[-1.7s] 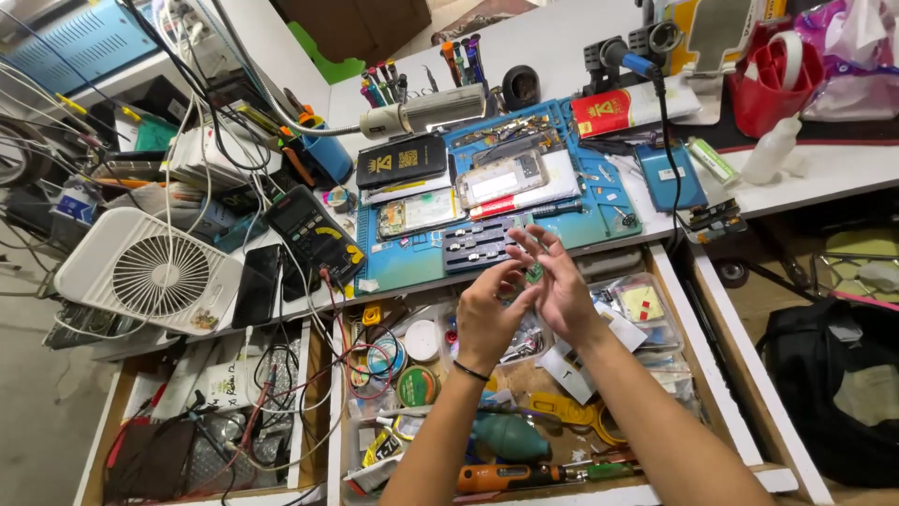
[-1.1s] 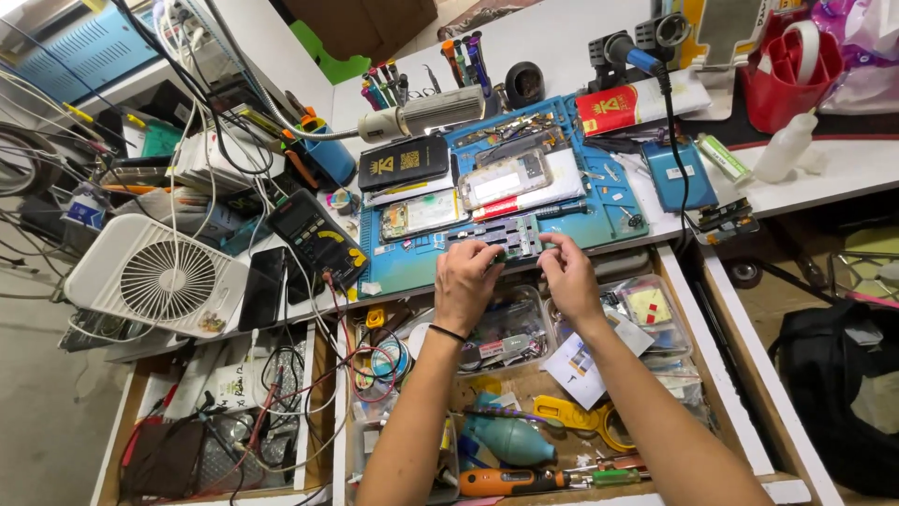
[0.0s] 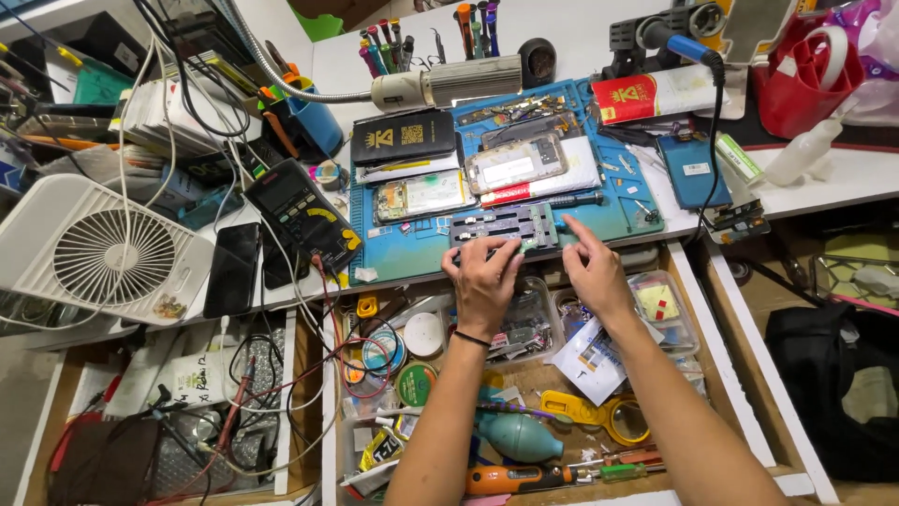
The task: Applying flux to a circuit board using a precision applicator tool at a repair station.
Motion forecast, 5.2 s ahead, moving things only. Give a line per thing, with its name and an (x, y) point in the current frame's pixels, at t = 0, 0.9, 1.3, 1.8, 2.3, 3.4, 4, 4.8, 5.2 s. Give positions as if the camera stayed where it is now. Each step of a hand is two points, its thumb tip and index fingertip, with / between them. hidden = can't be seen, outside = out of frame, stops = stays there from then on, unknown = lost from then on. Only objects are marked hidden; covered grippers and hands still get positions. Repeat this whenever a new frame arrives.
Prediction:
small green circuit board: (525, 246) (539, 262) (530, 258) (530, 257) (529, 259) (532, 265) (517, 253) (528, 251) (531, 250)
left hand: (519, 255)/(517, 244) (526, 265)/(520, 246) (516, 261)/(514, 247) (530, 273)/(507, 234) (531, 271)/(516, 244) (530, 273)/(523, 252) (515, 258)/(512, 247) (523, 258)/(516, 246) (525, 257)/(520, 245)
right hand: (571, 254)/(561, 220) (556, 246)/(547, 253) (545, 251)/(533, 271) (549, 250)/(537, 272) (549, 256)/(536, 280) (545, 259)/(539, 285) (559, 236)/(558, 221) stops

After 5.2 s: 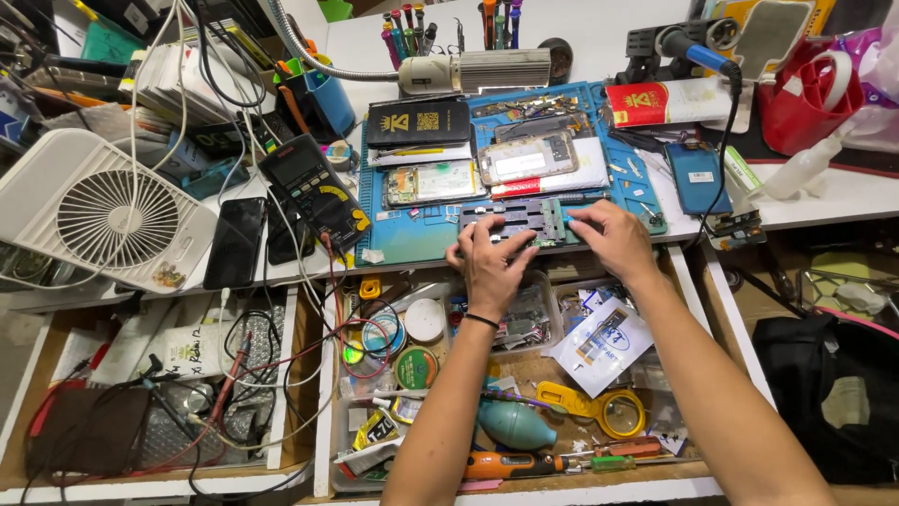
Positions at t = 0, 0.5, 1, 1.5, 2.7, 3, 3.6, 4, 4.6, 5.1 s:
small green circuit board: (541, 240) (528, 255) (536, 263) (557, 262) (477, 241) (481, 242) (537, 247) (549, 238) stops
left hand: (534, 247)/(530, 235) (522, 277)/(523, 233) outside outside (486, 246)/(476, 237) (486, 250)/(477, 240) (540, 258)/(534, 243) (547, 247)/(540, 237) stops
right hand: (571, 224)/(569, 214) (555, 239)/(513, 273) (554, 266)/(545, 282) (578, 263)/(567, 283) (593, 234)/(587, 215) (589, 242)/(573, 227) (600, 234)/(591, 215) (581, 226)/(573, 215) (577, 226)/(578, 216) (576, 230)/(574, 205)

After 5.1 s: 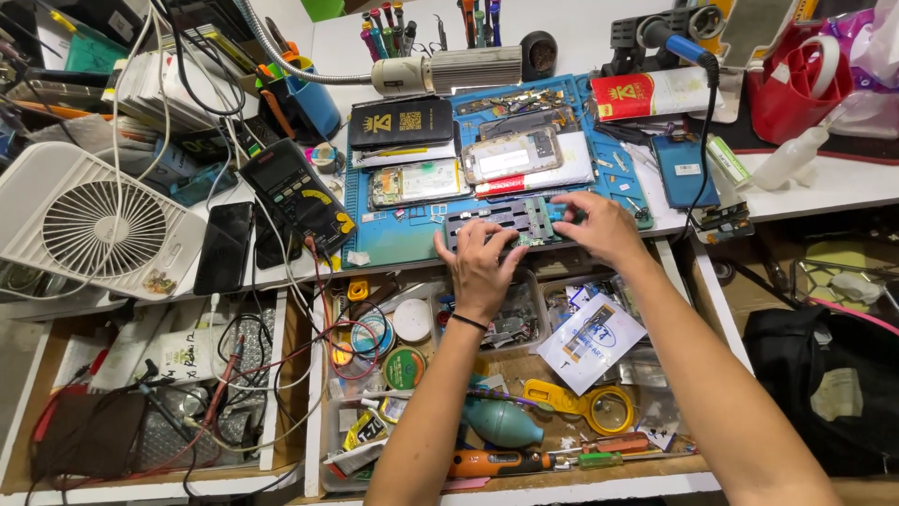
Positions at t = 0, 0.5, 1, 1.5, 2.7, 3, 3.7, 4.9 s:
small green circuit board: (525, 239) (524, 239) (523, 238) (523, 237) (524, 238) (524, 237) (523, 237) (500, 274)
left hand: (524, 246)/(514, 237) (523, 246)/(513, 237) (519, 244)/(510, 236) (517, 243)/(508, 236) (519, 243)/(510, 236) (519, 243)/(510, 235) (519, 242)/(510, 234) (500, 276)/(491, 263)

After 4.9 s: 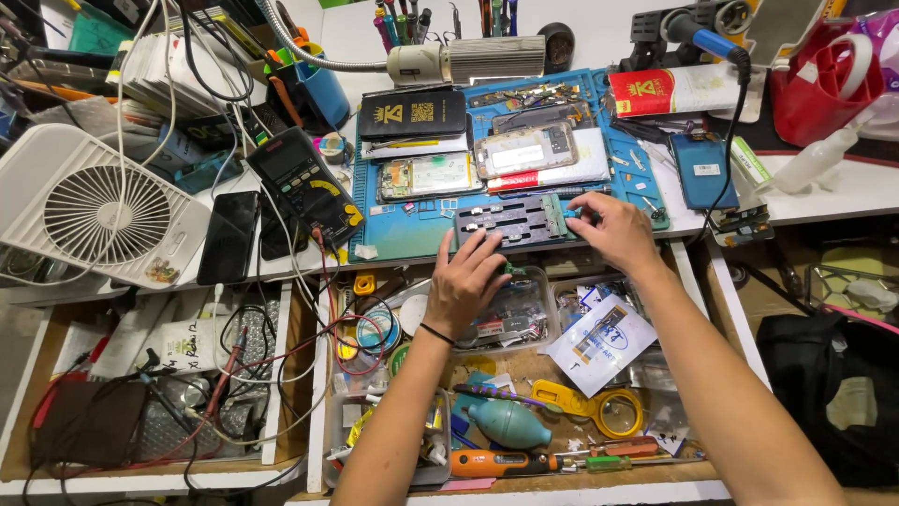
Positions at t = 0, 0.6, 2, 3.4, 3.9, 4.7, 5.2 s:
small green circuit board: (513, 271) hidden (530, 238) stops
left hand: (512, 273)/(504, 260) (499, 270)/(492, 258) (528, 242)/(519, 233) stops

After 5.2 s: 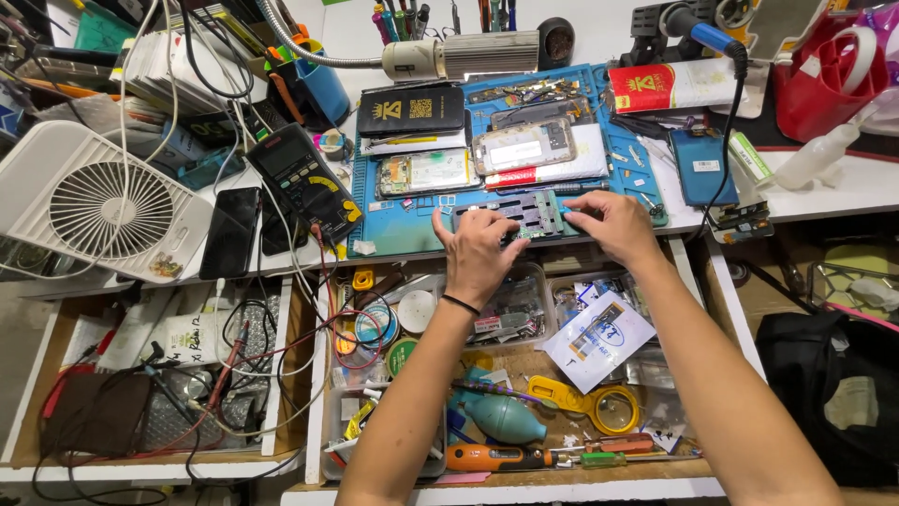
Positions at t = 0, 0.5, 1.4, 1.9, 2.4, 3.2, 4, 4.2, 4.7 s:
small green circuit board: (531, 233) (530, 234) (517, 233) (509, 232) (504, 237) (510, 239) hidden hidden hidden
left hand: (522, 241)/(514, 230) (523, 240)/(515, 230) (501, 254)/(496, 231) (503, 251)/(509, 236) (497, 255)/(509, 235) (517, 246)/(513, 225) (525, 239)/(523, 226) stops

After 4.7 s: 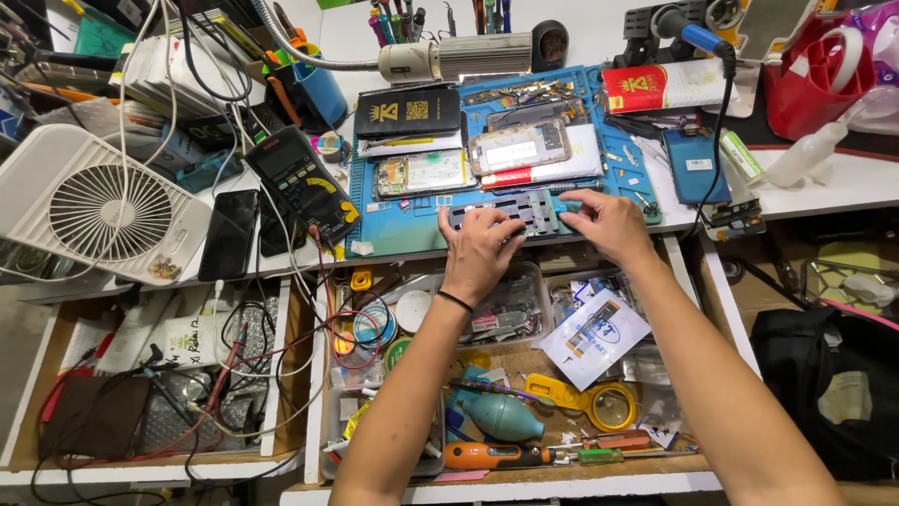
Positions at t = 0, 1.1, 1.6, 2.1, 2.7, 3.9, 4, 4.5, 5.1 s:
small green circuit board: hidden (523, 270) (516, 263) (515, 261) (523, 268) (525, 240) stops
left hand: (519, 238)/(520, 228) (520, 269)/(520, 267) (505, 266)/(510, 264) (515, 268)/(512, 262) (523, 275)/(518, 264) (518, 243)/(520, 242) (517, 243)/(520, 241) (517, 240)/(520, 241) (518, 243)/(502, 199)

